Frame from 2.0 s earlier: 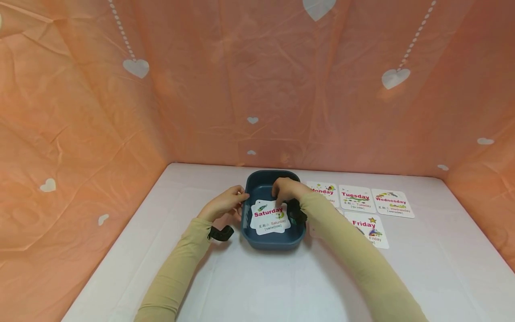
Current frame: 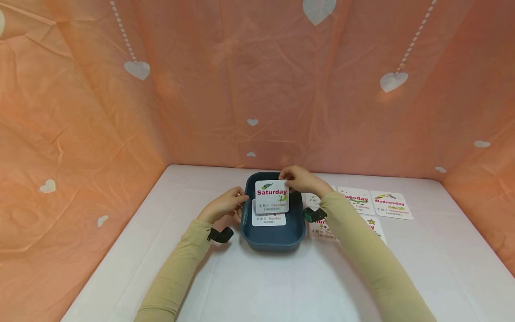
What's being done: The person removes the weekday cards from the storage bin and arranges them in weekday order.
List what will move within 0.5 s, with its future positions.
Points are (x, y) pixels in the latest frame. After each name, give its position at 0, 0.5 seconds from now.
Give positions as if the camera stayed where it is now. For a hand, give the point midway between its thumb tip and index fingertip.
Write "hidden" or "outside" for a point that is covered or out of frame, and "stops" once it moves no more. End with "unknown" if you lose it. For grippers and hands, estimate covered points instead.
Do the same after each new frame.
white Saturday card: (272, 197) (282, 184)
right hand: (279, 183) (292, 172)

